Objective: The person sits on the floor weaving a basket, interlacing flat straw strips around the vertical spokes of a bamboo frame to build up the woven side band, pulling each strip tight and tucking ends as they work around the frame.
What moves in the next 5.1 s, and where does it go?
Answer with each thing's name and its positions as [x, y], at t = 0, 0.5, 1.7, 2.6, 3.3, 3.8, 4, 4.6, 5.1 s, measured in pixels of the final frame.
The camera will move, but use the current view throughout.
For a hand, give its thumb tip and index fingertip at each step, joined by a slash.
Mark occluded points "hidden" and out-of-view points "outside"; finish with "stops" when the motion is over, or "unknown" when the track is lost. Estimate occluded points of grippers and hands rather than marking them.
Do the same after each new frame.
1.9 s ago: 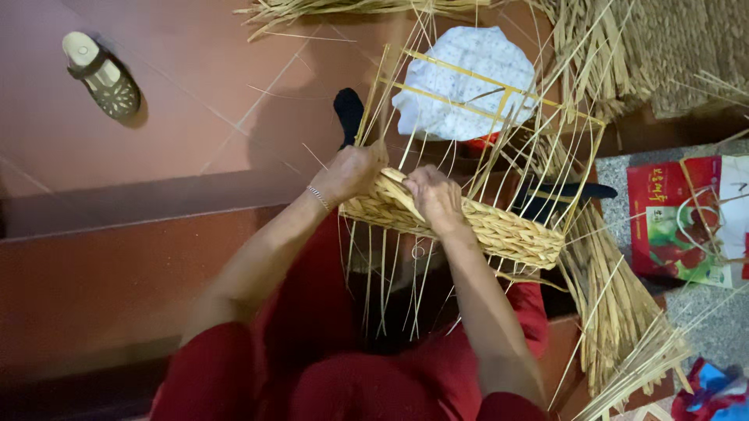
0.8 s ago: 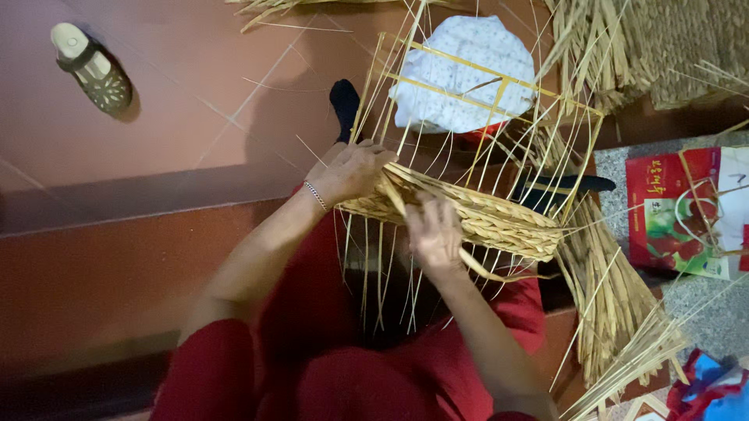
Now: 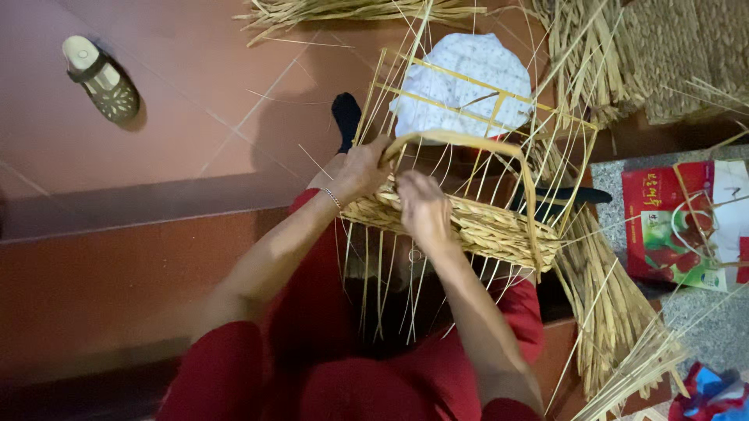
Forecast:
left hand: [393, 159]/[387, 148] [389, 158]/[381, 150] [401, 175]/[387, 181] [384, 178]/[383, 177] [393, 175]/[404, 152] [391, 192]/[401, 190] [404, 180]/[399, 173] [400, 169]/[393, 154] [401, 183]/[397, 184]
right hand: [404, 185]/[403, 172] [410, 153]/[413, 142] [433, 166]/[441, 138] [398, 181]/[418, 189] [418, 224]/[438, 204] [444, 210]/[448, 200] [477, 180]/[491, 175] [421, 163]/[422, 151] [419, 176]/[416, 160]

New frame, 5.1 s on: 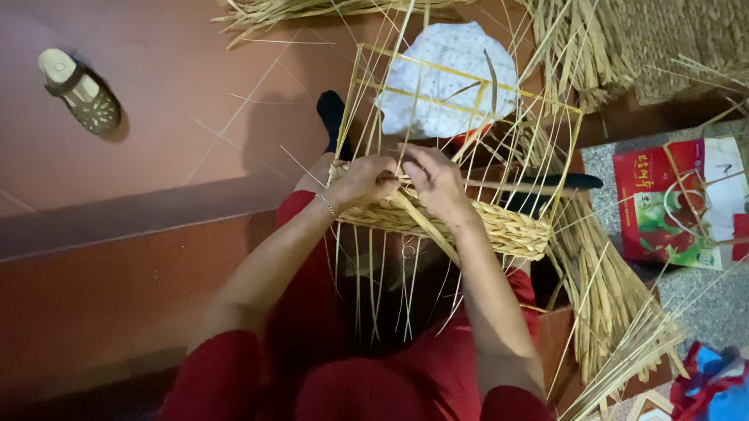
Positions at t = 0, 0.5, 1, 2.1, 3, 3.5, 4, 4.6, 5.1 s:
left hand: [388, 178]/[384, 179] [391, 186]/[385, 182] [396, 176]/[389, 168] [400, 190]/[407, 185] [404, 181]/[406, 175] [411, 177]/[406, 179] [397, 150]/[389, 147] [403, 174]/[404, 150] [405, 180]/[395, 175]
right hand: [405, 169]/[400, 153] [412, 192]/[423, 187] [410, 191]/[427, 200] [467, 202]/[455, 198] [411, 180]/[408, 171] [431, 180]/[441, 180] [422, 186]/[447, 187] [442, 192]/[458, 197] [421, 193]/[441, 200]

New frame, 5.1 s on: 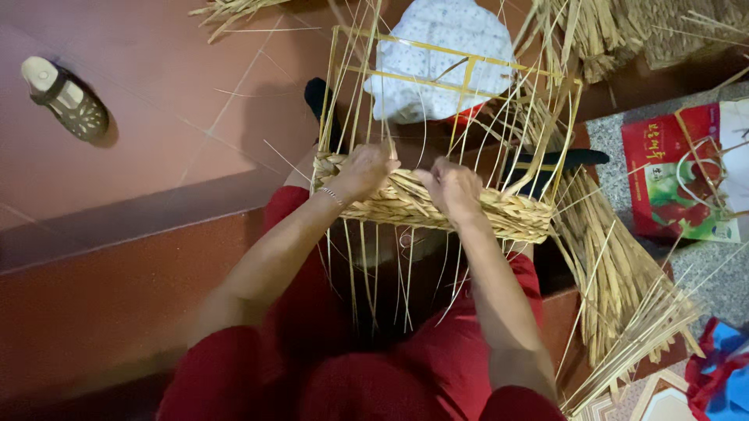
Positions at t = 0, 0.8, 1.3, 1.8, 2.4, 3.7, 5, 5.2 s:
left hand: [399, 164]/[388, 160] [391, 169]/[402, 160] [399, 190]/[401, 183] [406, 162]/[396, 165] [401, 154]/[395, 151] [398, 186]/[398, 181] [406, 174]/[419, 169] [420, 186]/[420, 179]
right hand: [415, 176]/[437, 183] [430, 213]/[439, 189] [436, 205]/[428, 188] [493, 152]/[501, 141] [430, 153]/[425, 146] [415, 168]/[431, 176] [445, 201]/[452, 196] [459, 171]/[466, 168]

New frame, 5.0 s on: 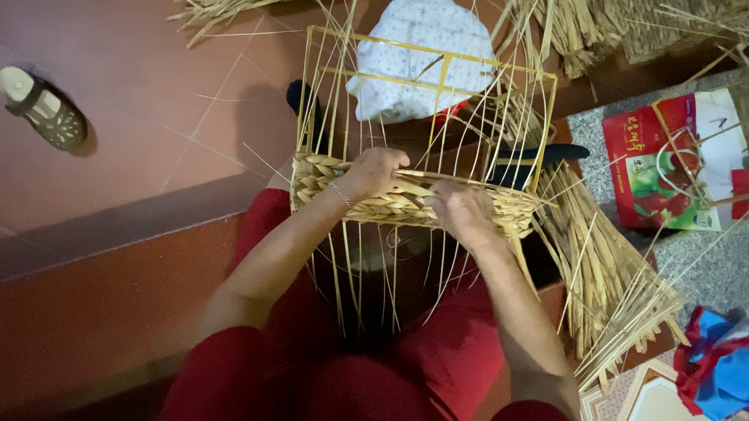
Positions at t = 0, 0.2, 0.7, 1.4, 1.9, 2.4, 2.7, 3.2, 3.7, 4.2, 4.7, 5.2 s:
left hand: [390, 173]/[402, 167] [404, 184]/[404, 178] [400, 164]/[391, 156] [404, 173]/[408, 170] [407, 161]/[408, 157] [407, 162]/[400, 152] [405, 172]/[399, 167] [406, 161]/[399, 145] [403, 174]/[413, 170] [411, 189]/[413, 178] [411, 162]/[406, 142] [408, 175]/[410, 178]
right hand: [429, 198]/[436, 193] [441, 168]/[447, 164] [418, 162]/[424, 168] [416, 163]/[414, 153] [445, 156]/[459, 128] [456, 174]/[484, 184] [416, 172]/[435, 171] [435, 187]/[449, 202] [459, 212]/[472, 192] [461, 164]/[460, 166] [437, 155]/[433, 143] [431, 145]/[427, 134]

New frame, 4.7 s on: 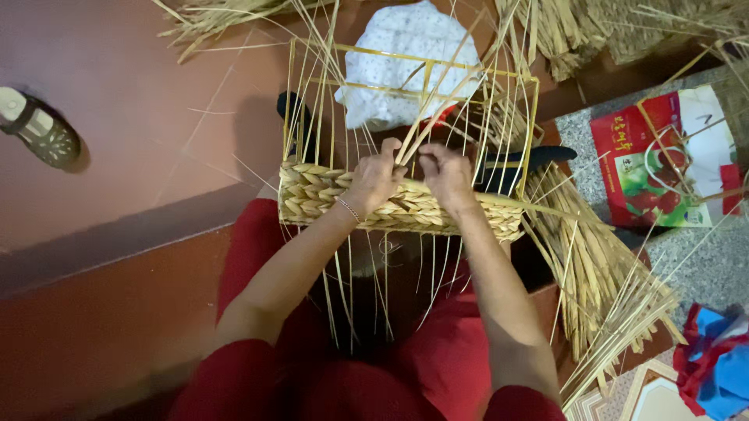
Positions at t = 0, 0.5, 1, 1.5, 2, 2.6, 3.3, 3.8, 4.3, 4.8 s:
partly woven straw basket on a yellow frame: [401, 198] [402, 201] [401, 202] [401, 205] [388, 220] [386, 219] [387, 232] stops
left hand: [400, 168]/[395, 149] [398, 182]/[401, 184] [300, 152]/[288, 133] [287, 158]/[294, 166] [263, 175]/[274, 185] [282, 190]/[274, 189] [271, 177]/[273, 190] [267, 172]/[266, 178] [348, 207]/[353, 199] [409, 227]/[407, 219]
right hand: [425, 160]/[421, 149] [419, 151]/[415, 140] [464, 178]/[451, 182] [478, 188]/[469, 195] [464, 207]/[457, 209] [480, 216]/[498, 205] [484, 230]/[485, 234] [488, 236]/[491, 238] [472, 281]/[489, 265] [529, 224]/[533, 231]

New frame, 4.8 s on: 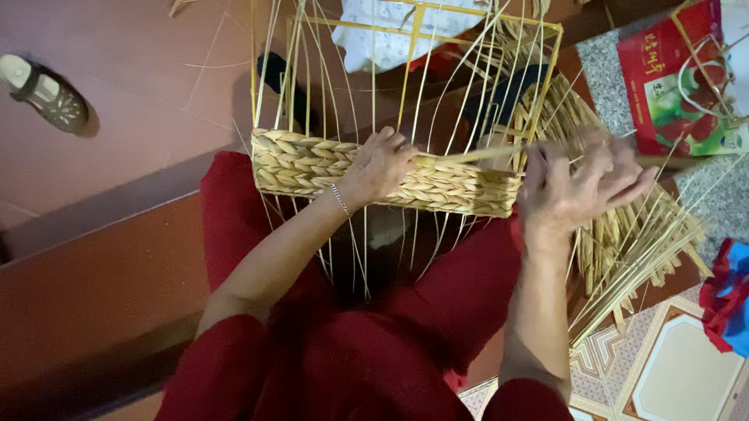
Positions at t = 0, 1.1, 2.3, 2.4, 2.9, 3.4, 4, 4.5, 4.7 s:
left hand: [412, 166]/[411, 157] [412, 151]/[416, 145] [414, 141]/[416, 107] [415, 140]/[414, 122] [420, 160]/[426, 155] [412, 141]/[404, 125] [426, 151]/[426, 147] [417, 152]/[422, 142] [419, 155]/[424, 130]
right hand: [539, 145]/[542, 151] [424, 136]/[417, 124] [496, 179]/[516, 173] [472, 187]/[486, 174] [484, 149]/[478, 146] [434, 132]/[438, 109] [443, 151]/[459, 144] [442, 168]/[456, 172] [483, 166]/[487, 171]

